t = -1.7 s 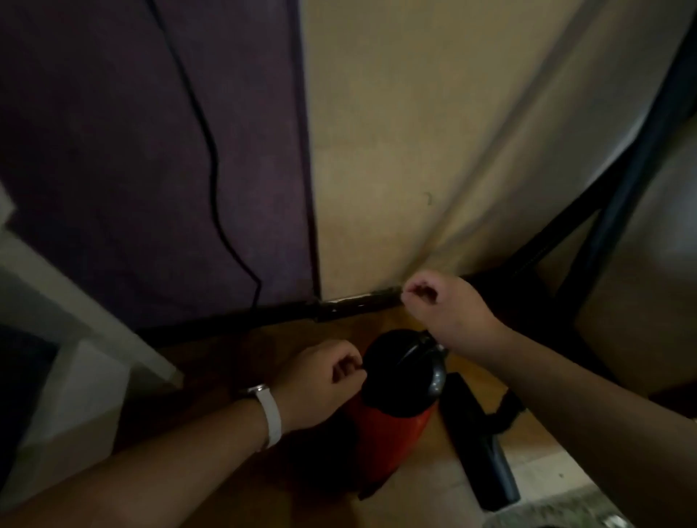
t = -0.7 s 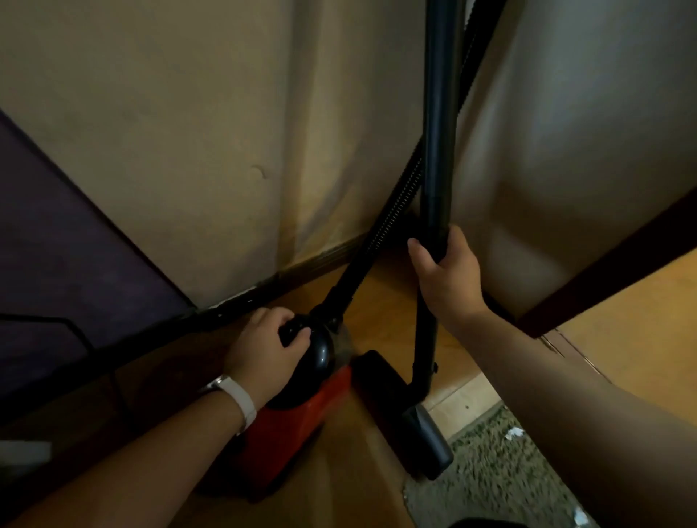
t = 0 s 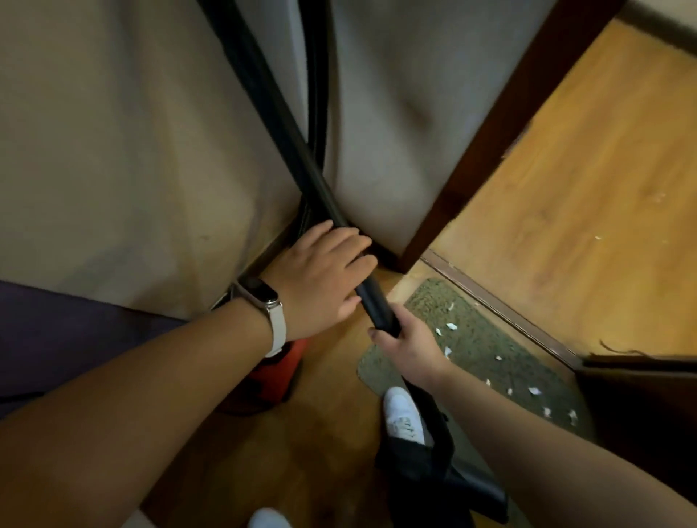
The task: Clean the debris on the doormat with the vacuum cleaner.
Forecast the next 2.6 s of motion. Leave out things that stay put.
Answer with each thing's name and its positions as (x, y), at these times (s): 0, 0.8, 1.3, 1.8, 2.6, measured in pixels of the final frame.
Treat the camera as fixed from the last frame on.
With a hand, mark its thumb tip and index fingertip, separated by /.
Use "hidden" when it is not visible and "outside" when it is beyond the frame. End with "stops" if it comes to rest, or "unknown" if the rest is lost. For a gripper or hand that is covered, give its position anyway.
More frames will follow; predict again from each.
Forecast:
black vacuum wand with floor nozzle: (370, 294) (506, 439) (511, 404) (459, 410) (428, 432)
left hand: (352, 300)/(365, 263) (357, 366)/(337, 329) (384, 383)/(361, 361) (339, 425)/(349, 406) (314, 454)/(323, 442)
right hand: (370, 331)/(374, 322) (468, 436)/(464, 411) (440, 398)/(460, 394) (397, 380)/(406, 390) (371, 404)/(389, 409)

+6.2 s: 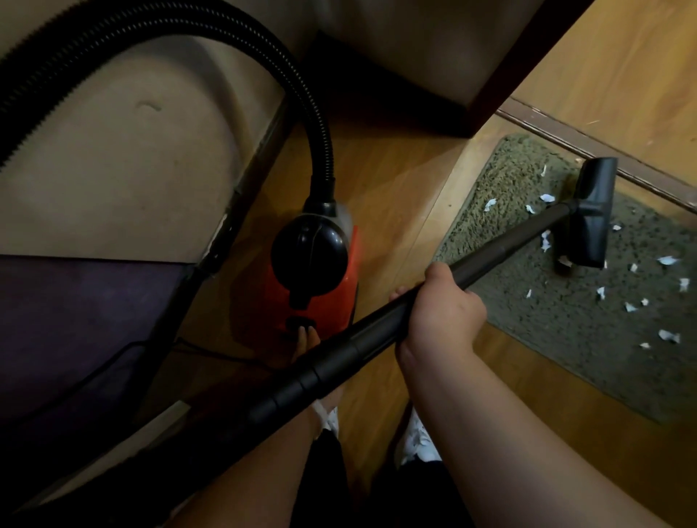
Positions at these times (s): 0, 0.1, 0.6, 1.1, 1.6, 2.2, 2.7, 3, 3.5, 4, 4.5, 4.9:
black vacuum wand with floor nozzle: (463, 272) (461, 274) (522, 313) (404, 269) (414, 205) (480, 171) (485, 162) (559, 151) (640, 163) (671, 172) outside outside
right hand: (429, 271)/(428, 276) (428, 272)/(429, 278) (445, 300)/(446, 313) (339, 277)/(340, 287) (339, 227)/(344, 237) (386, 175)/(384, 203) (402, 158)/(394, 196) (474, 156)/(449, 192) (543, 162)/(511, 189) (576, 163)/(530, 193) (635, 171)/(589, 202) (658, 205)/(621, 226)

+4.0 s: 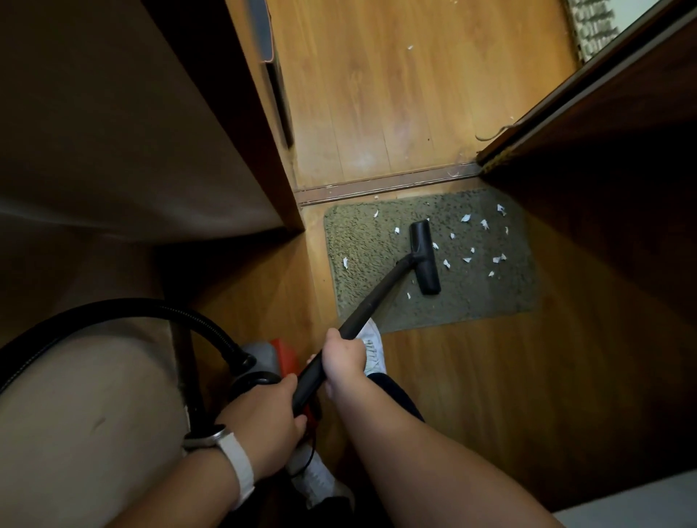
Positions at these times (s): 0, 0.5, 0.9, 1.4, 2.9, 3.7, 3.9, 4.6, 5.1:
black vacuum wand with floor nozzle: (355, 322) (384, 303) (404, 292) (428, 287) (403, 299) (387, 303) (390, 300) (433, 291) (462, 282)
left hand: (312, 410)/(303, 394) (341, 374)/(333, 358) (362, 356)/(354, 346) (388, 349)/(380, 342) (360, 368)/(348, 355) (346, 378)/(334, 365) (349, 372)/(338, 358) (390, 347)/(383, 339) (417, 333)/(410, 321)
right hand: (323, 333)/(324, 337) (352, 311)/(352, 319) (379, 301)/(377, 311) (400, 293)/(397, 306) (375, 300)/(371, 313) (361, 312)/(356, 322) (364, 307)/(359, 318) (405, 296)/(400, 307) (435, 288)/(431, 296)

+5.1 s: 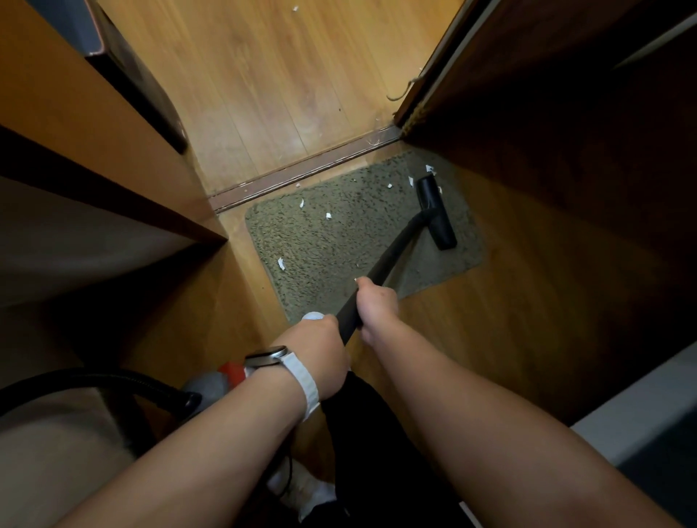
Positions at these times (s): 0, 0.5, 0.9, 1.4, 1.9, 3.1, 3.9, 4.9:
black vacuum wand with floor nozzle: (381, 270) (398, 258) (386, 266) (356, 274) (364, 261) (339, 291) (348, 294) (301, 325)
left hand: (338, 343)/(330, 331) (366, 327)/(351, 319) (350, 339)/(336, 327) (321, 353)/(307, 346) (328, 329)/(316, 320) (301, 365)/(309, 330) (308, 376)/(314, 350) (255, 422)/(269, 382)
right hand: (358, 281)/(358, 290) (376, 267)/(377, 278) (362, 277)/(363, 287) (332, 284)/(335, 295) (340, 270)/(349, 279) (320, 298)/(338, 298) (331, 302)/(343, 302) (282, 336)/(290, 333)

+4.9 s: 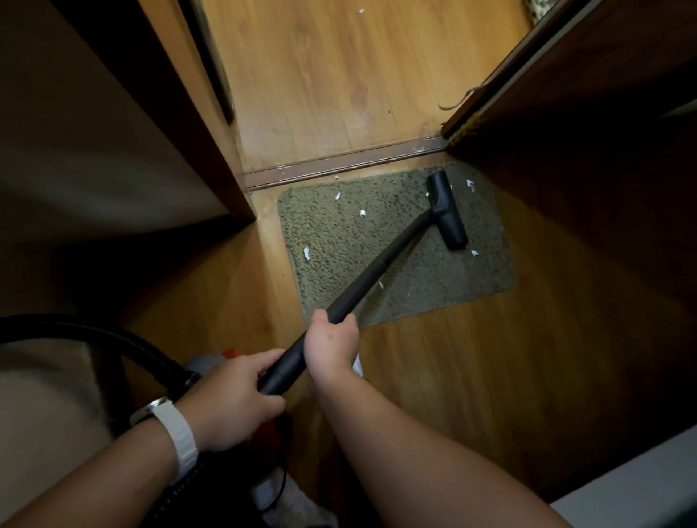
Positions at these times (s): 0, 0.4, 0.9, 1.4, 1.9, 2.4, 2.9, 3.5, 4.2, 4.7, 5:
black vacuum wand with floor nozzle: (346, 302) (377, 279) (395, 259) (370, 276) (355, 285) (342, 291) (363, 272) (379, 253) (405, 237) (411, 231) (399, 236)
left hand: (287, 399)/(308, 355) (318, 362)/(340, 333) (336, 329)/(358, 303) (311, 363)/(334, 321) (293, 384)/(322, 332) (279, 398)/(307, 347) (300, 366)/(321, 329) (319, 333)/(335, 296) (342, 304)/(357, 285) (350, 297)/(364, 279) (344, 313)/(363, 279)
right hand: (320, 312)/(326, 313) (351, 287)/(356, 291) (369, 265)/(375, 272) (345, 285)/(354, 287) (324, 299)/(328, 302) (307, 300)/(317, 304) (337, 286)/(338, 289) (349, 263)/(351, 270) (372, 243)/(374, 255) (379, 238)/(384, 249) (370, 246)/(373, 254)

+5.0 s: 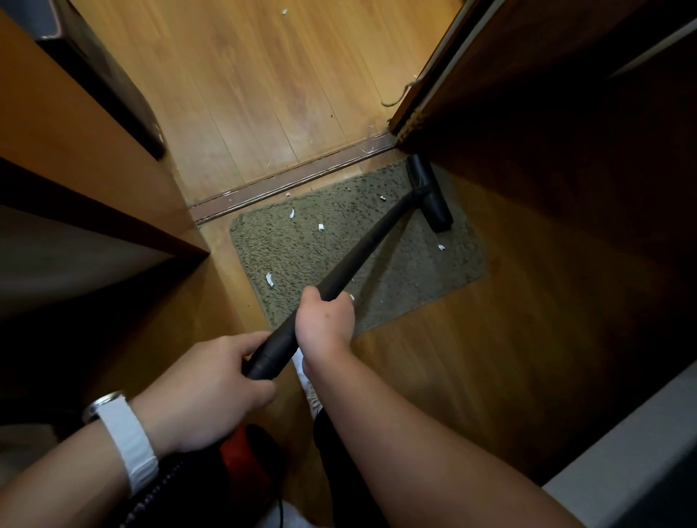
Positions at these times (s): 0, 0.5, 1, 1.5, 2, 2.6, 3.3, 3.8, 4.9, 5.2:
black vacuum wand with floor nozzle: (337, 279) (330, 275) (358, 264) (361, 263) (342, 312) (319, 368) (345, 347) (369, 333) (344, 292) (329, 300)
left hand: (280, 387)/(296, 343) (276, 383)/(288, 343) (300, 362)/(314, 334) (306, 356)/(319, 332) (275, 428)/(292, 387) (244, 511)/(264, 462) (282, 471)/(296, 420) (306, 454)/(321, 404) (288, 397)/(300, 370) (271, 411)/(283, 373)
right hand: (311, 290)/(320, 293) (301, 285)/(310, 289) (328, 274)/(334, 279) (331, 272)/(339, 279) (307, 321)/(315, 326) (289, 374)/(299, 373) (318, 353)/(325, 351) (343, 338)/(347, 338) (310, 301)/(315, 306) (294, 310)/(301, 314)

